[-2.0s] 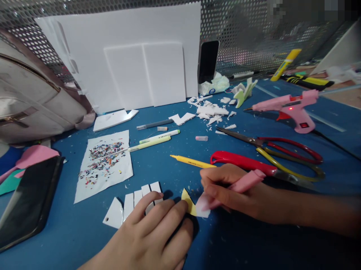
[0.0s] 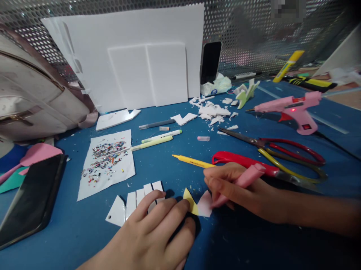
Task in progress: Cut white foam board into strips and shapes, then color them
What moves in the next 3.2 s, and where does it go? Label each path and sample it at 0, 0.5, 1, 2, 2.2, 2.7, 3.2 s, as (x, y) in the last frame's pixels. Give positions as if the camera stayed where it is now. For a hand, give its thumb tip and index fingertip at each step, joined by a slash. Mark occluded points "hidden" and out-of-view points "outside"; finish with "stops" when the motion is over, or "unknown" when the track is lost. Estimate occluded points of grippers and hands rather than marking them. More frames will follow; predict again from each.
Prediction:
pink highlighter marker: (238, 185) (238, 185) (238, 184) (241, 198) (242, 202) (244, 204) (242, 199)
right hand: (204, 186)/(227, 201) (204, 183)/(227, 200) (205, 182)/(228, 203) (206, 203)/(227, 204) (207, 206)/(227, 206) (208, 213)/(229, 210) (208, 201)/(232, 207)

